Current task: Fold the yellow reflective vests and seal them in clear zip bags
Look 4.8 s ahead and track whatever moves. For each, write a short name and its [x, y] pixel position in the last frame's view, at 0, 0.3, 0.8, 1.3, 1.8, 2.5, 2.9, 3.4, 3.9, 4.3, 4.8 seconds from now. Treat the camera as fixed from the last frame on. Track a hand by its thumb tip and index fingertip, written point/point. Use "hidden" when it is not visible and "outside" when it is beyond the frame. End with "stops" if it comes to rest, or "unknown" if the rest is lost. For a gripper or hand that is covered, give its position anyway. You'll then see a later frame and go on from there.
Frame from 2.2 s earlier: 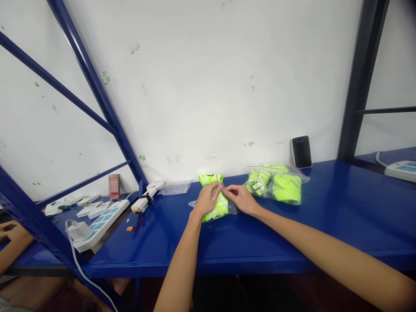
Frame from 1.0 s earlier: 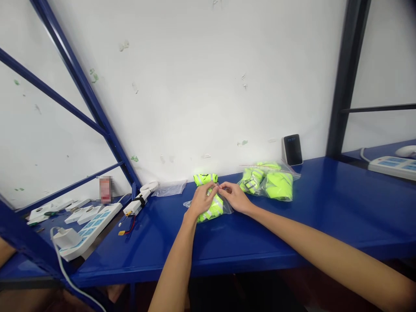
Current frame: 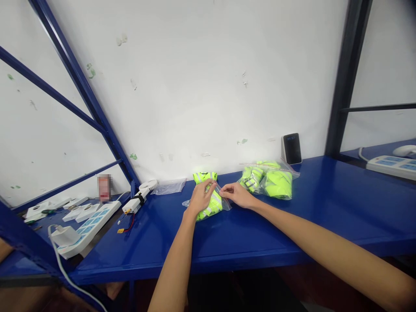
yellow reflective vest in clear zip bag: [211, 204] [212, 204] [206, 202] [204, 202] [206, 201] [238, 164] stops
yellow reflective vest: [205, 176] [205, 176] [205, 176] [205, 176] [205, 176] [205, 176] [198, 177] [198, 183] [211, 196] [212, 196] [215, 192]
left hand: [216, 183]/[218, 186] [216, 184]/[218, 186] [217, 181]/[216, 182] [214, 185]/[215, 188] [212, 187]/[197, 185] [192, 186]/[192, 181] [202, 189]/[204, 187] [198, 191]/[198, 179] [206, 191]/[209, 188] [208, 188]/[211, 186] [206, 181]/[208, 176]
right hand: [220, 194]/[222, 198] [219, 193]/[221, 198] [221, 185]/[219, 188] [220, 188]/[217, 193] [218, 188]/[210, 191] [262, 150]/[264, 150] [204, 183]/[202, 175] [207, 191]/[200, 182] [223, 202]/[212, 187] [219, 203]/[213, 190] [220, 189]/[217, 184]

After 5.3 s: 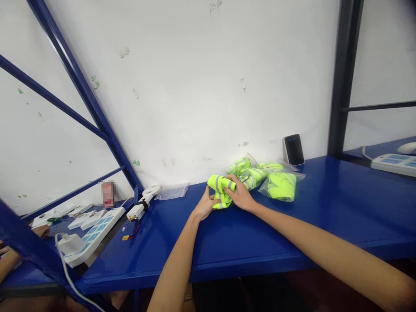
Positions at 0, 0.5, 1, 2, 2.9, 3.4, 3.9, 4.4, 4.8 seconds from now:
yellow reflective vest: [221, 190] [219, 192] [215, 197] [218, 194] [225, 199] [225, 199] [225, 195] [228, 194] [230, 191]
clear zip bag: [172, 191] [172, 191] [172, 191] [172, 191] [190, 194] [185, 202] [194, 194] [193, 194] [197, 196]
left hand: [224, 199]/[214, 184] [222, 201]/[216, 188] [214, 200]/[213, 188] [213, 197]/[223, 196] [206, 197]/[207, 195] [206, 198]/[204, 199] [209, 199]/[209, 203] [218, 197]/[219, 197] [225, 203]/[222, 185]
right hand: [227, 189]/[224, 178] [226, 192]/[217, 181] [224, 210]/[213, 192] [217, 199]/[214, 190] [225, 188]/[222, 187] [227, 188]/[225, 189] [230, 185]/[229, 185] [230, 183]/[228, 184] [233, 181]/[231, 182]

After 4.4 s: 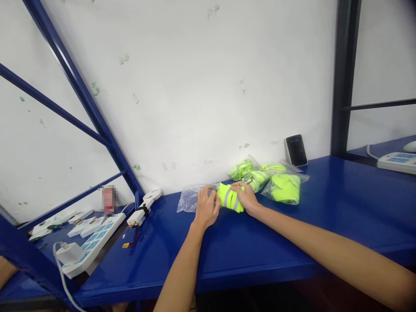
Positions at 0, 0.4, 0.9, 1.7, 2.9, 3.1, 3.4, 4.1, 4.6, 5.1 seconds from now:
yellow reflective vest: [230, 197] [232, 194] [230, 197] [233, 200] [229, 193] [229, 197] [229, 199] [226, 199] [219, 209] [210, 222]
clear zip bag: [194, 198] [198, 201] [198, 203] [203, 205] [208, 201] [208, 202] [209, 203] [217, 200] [218, 207] [213, 219]
left hand: [220, 200]/[221, 200] [228, 206]/[224, 188] [228, 211]/[219, 185] [237, 215]/[228, 186] [235, 205]/[223, 182] [238, 210]/[228, 184] [239, 211]/[230, 185] [238, 213]/[226, 183] [226, 188]/[228, 181] [217, 192]/[216, 196]
right hand: [232, 185]/[230, 186] [235, 183]/[233, 184] [232, 185]/[231, 186] [233, 188]/[231, 187] [236, 188]/[224, 196] [236, 198]/[224, 196] [229, 202]/[228, 201] [223, 198]/[222, 199] [221, 201]/[219, 198] [225, 205]/[221, 200]

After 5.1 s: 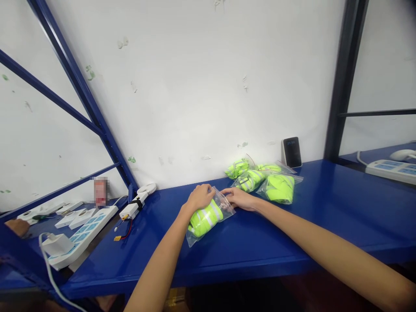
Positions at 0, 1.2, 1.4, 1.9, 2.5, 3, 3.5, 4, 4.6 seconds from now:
left hand: [214, 189]/[213, 193] [211, 190]/[212, 195] [211, 190]/[212, 195] [216, 192]/[217, 197] stops
right hand: [221, 202]/[217, 197] [219, 203]/[222, 205] [218, 203]/[221, 208] [219, 200]/[221, 205] [218, 200]/[221, 205] [218, 201]/[220, 206] [218, 201]/[220, 204] [219, 200]/[220, 204] [220, 201]/[224, 203]

